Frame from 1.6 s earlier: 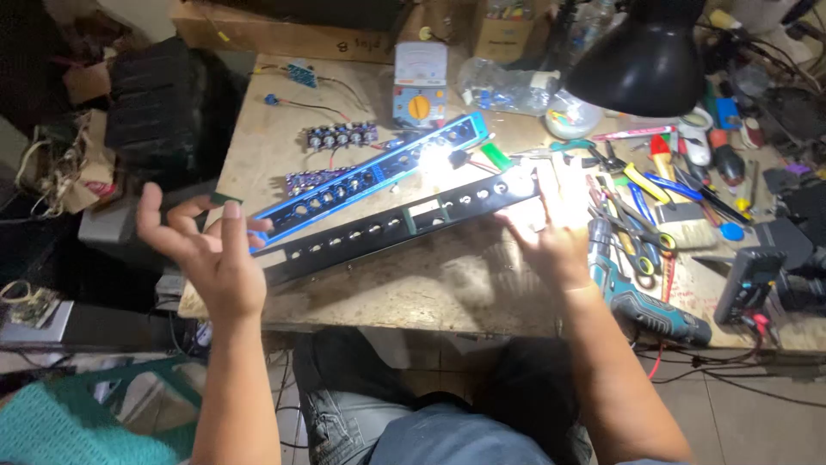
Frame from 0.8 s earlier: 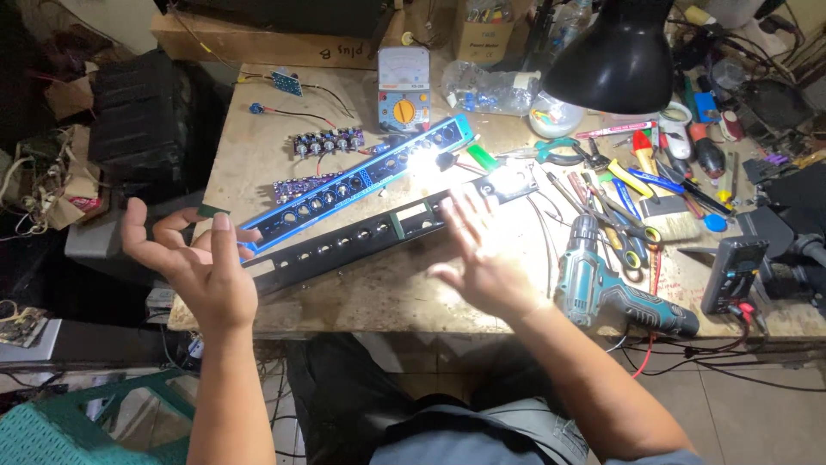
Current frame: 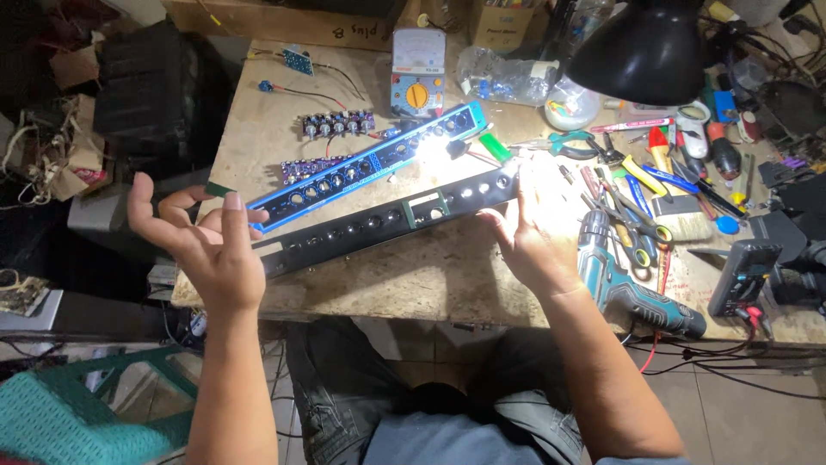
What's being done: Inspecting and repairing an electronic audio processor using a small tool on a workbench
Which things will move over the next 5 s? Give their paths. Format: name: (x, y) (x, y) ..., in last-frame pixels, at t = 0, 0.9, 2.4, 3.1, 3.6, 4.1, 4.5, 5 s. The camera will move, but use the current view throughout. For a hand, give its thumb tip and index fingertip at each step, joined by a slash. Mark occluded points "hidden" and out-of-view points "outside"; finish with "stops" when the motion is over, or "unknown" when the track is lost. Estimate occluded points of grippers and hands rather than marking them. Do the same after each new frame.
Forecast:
green tape strip: (219, 190) (208, 196) (210, 215) (223, 211) stops
left hand: (227, 200)/(147, 180) (200, 205)/(137, 184) (168, 229)/(143, 191) (208, 217)/(142, 191) (210, 215)/(141, 191) (210, 217)/(140, 192) (212, 215)/(143, 191) (219, 221)/(139, 199)

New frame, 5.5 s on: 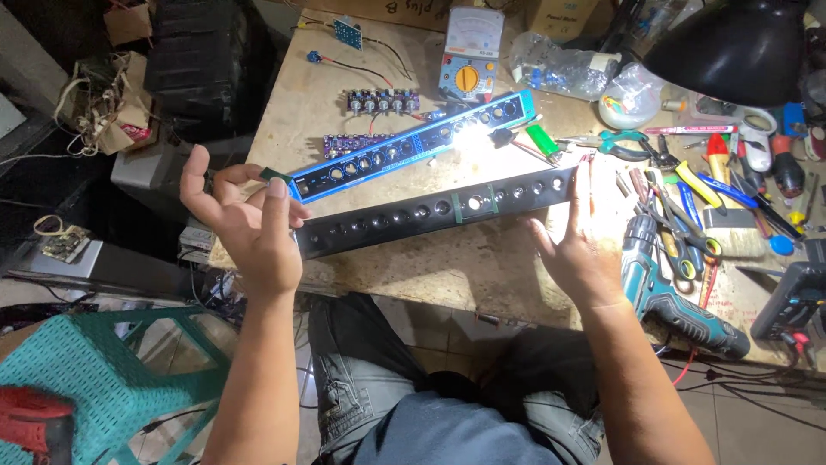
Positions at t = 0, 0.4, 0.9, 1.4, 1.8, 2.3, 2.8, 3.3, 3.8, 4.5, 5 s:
long black metal chassis: (421, 214) (420, 214) (422, 204) (423, 193) stops
black-handled scissors: (683, 235) (683, 235) (683, 235) (683, 235) (683, 235) (691, 248) (687, 241) (733, 236) (531, 273) (524, 284) (527, 279)
green tape strip: (275, 176) (273, 178) (353, 165) (409, 147) (448, 135) hidden hidden hidden (526, 201) (525, 223) (526, 229)
left hand: (273, 184)/(195, 153) (264, 187)/(191, 156) (342, 170)/(302, 123) (444, 131)/(433, 110) (442, 137)/(436, 131) (448, 136)/(447, 133) (450, 137)/(443, 122) (462, 139)/(451, 119) (519, 201)/(498, 181) (520, 224)/(492, 211) (525, 229)/(493, 211)
right hand: (527, 221)/(581, 167) (527, 223)/(581, 166) (521, 208)/(574, 153) (522, 194)/(573, 140) (665, 260)/(712, 239) (694, 270)/(703, 242) (690, 266)/(706, 242) (731, 261)/(751, 227) (522, 310)/(519, 272) stops

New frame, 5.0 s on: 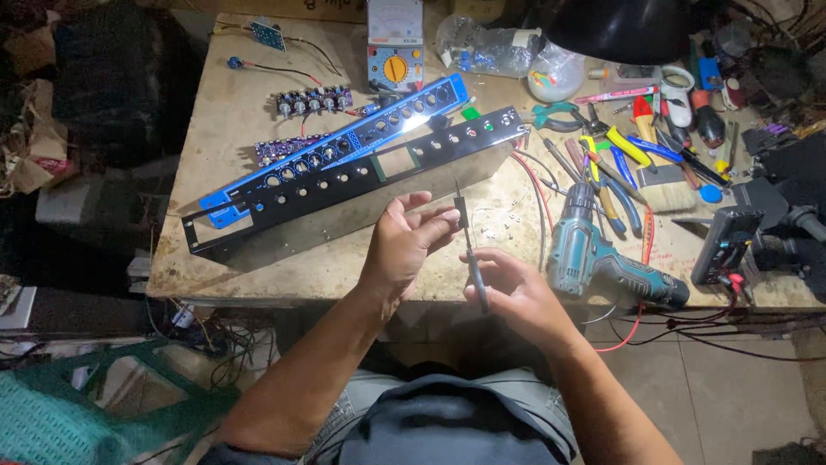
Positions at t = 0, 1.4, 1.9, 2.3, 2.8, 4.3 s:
black-handled scissors: (472, 261) (468, 264) (457, 265) (457, 265) (456, 295) (634, 230)
green tape strip: (461, 212) (456, 216) (445, 217) (445, 213) (433, 210) (414, 224)
green tape strip: hidden hidden hidden hidden (426, 211) (387, 222)
left hand: (458, 212)/(429, 198) (455, 217)/(431, 199) (454, 220)/(423, 205) (442, 216)/(423, 206) (379, 209)/(400, 201) (390, 284)/(350, 231)
right hand: (467, 296)/(465, 259) (467, 298)/(460, 268) (458, 301)/(453, 273) (457, 304)/(458, 271) (466, 330)/(453, 296) (430, 233)/(422, 233)

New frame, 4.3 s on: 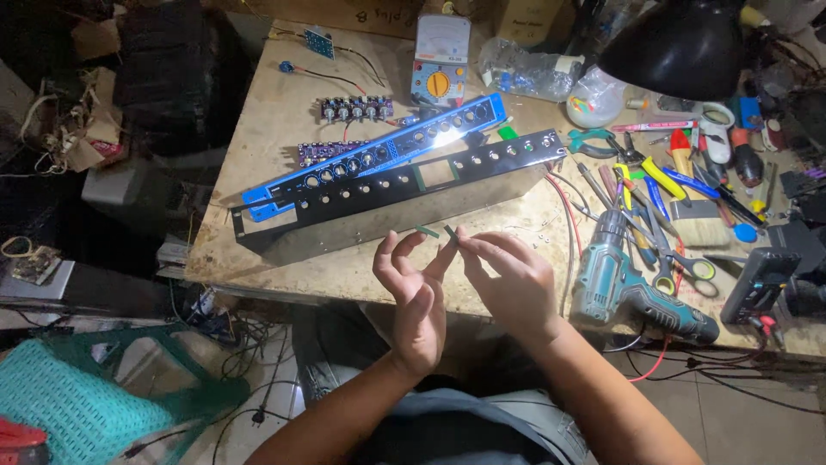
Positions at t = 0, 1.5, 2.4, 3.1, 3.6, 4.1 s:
long black metal chassis: (398, 196) (361, 202) (395, 193) stops
green tape strip: (452, 235) hidden hidden hidden hidden (437, 189)
left hand: (426, 292)/(390, 237) (434, 194)/(418, 153) (439, 186)/(423, 119) (435, 185)/(414, 117) (434, 187)/(408, 117) (390, 153)/(331, 97)
right hand: (465, 246)/(458, 244) (453, 176)/(452, 162) (447, 175)/(455, 156) (451, 172)/(456, 156) (455, 164)/(461, 152) (451, 218)/(453, 189)

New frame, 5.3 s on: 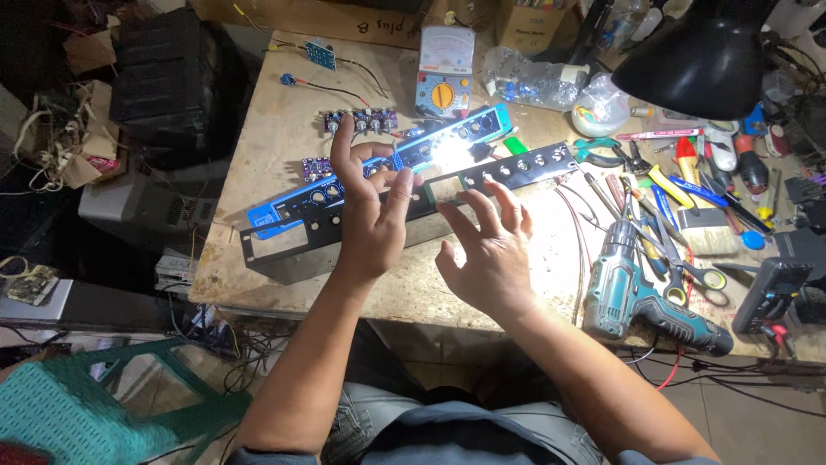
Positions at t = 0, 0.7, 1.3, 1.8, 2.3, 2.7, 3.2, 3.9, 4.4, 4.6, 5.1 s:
green tape strip: hidden (414, 157) (409, 155) (441, 179) (445, 178) (444, 179) (448, 180) (447, 179) (445, 178) (445, 179) (439, 182)
left hand: (404, 174)/(342, 118) (384, 164)/(356, 118) (385, 166)/(353, 118) (416, 177)/(422, 160) (422, 175)/(431, 175) (424, 181)/(432, 182) (434, 181)/(437, 181) (431, 184)/(432, 183) (430, 179)/(431, 177) (433, 178)/(432, 177) (421, 166)/(428, 163)
right hand: (449, 245)/(441, 209) (431, 166)/(428, 166) (422, 170)/(419, 166) (468, 161)/(465, 171) (464, 165)/(461, 173) (461, 164)/(456, 174) (464, 165)/(463, 174) (460, 161)/(465, 176) (481, 145)/(475, 139) (459, 190)/(462, 197) (455, 202)/(440, 177)

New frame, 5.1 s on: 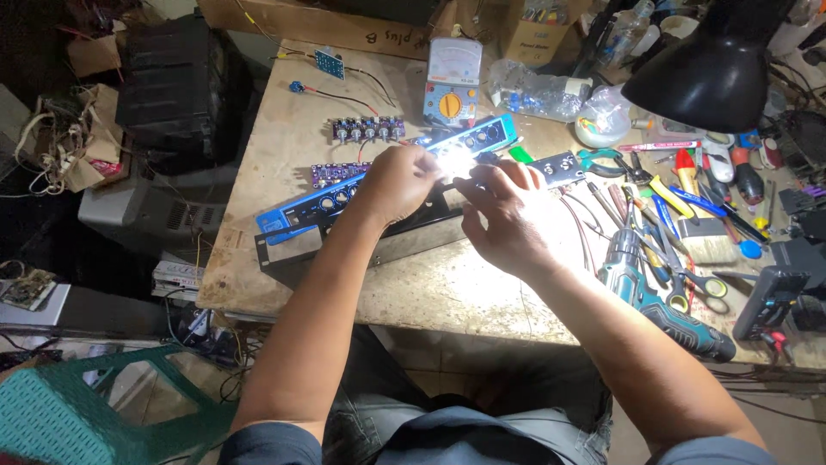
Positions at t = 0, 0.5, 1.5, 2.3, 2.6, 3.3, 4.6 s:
long black metal chassis: (416, 222) (416, 222) (416, 222) (427, 213) (433, 214) (438, 225) (441, 206)
left hand: (433, 171)/(439, 169) (425, 166)/(433, 162) (425, 164)/(434, 161) (434, 233)/(424, 186) (435, 237)/(427, 183) (334, 266)/(278, 215) (318, 254)/(286, 228)
right hand: (468, 207)/(455, 183) (471, 211)/(448, 184) (477, 208)/(458, 184) (463, 242)/(456, 213) (491, 255)/(492, 224) (509, 221)/(530, 162) unknown

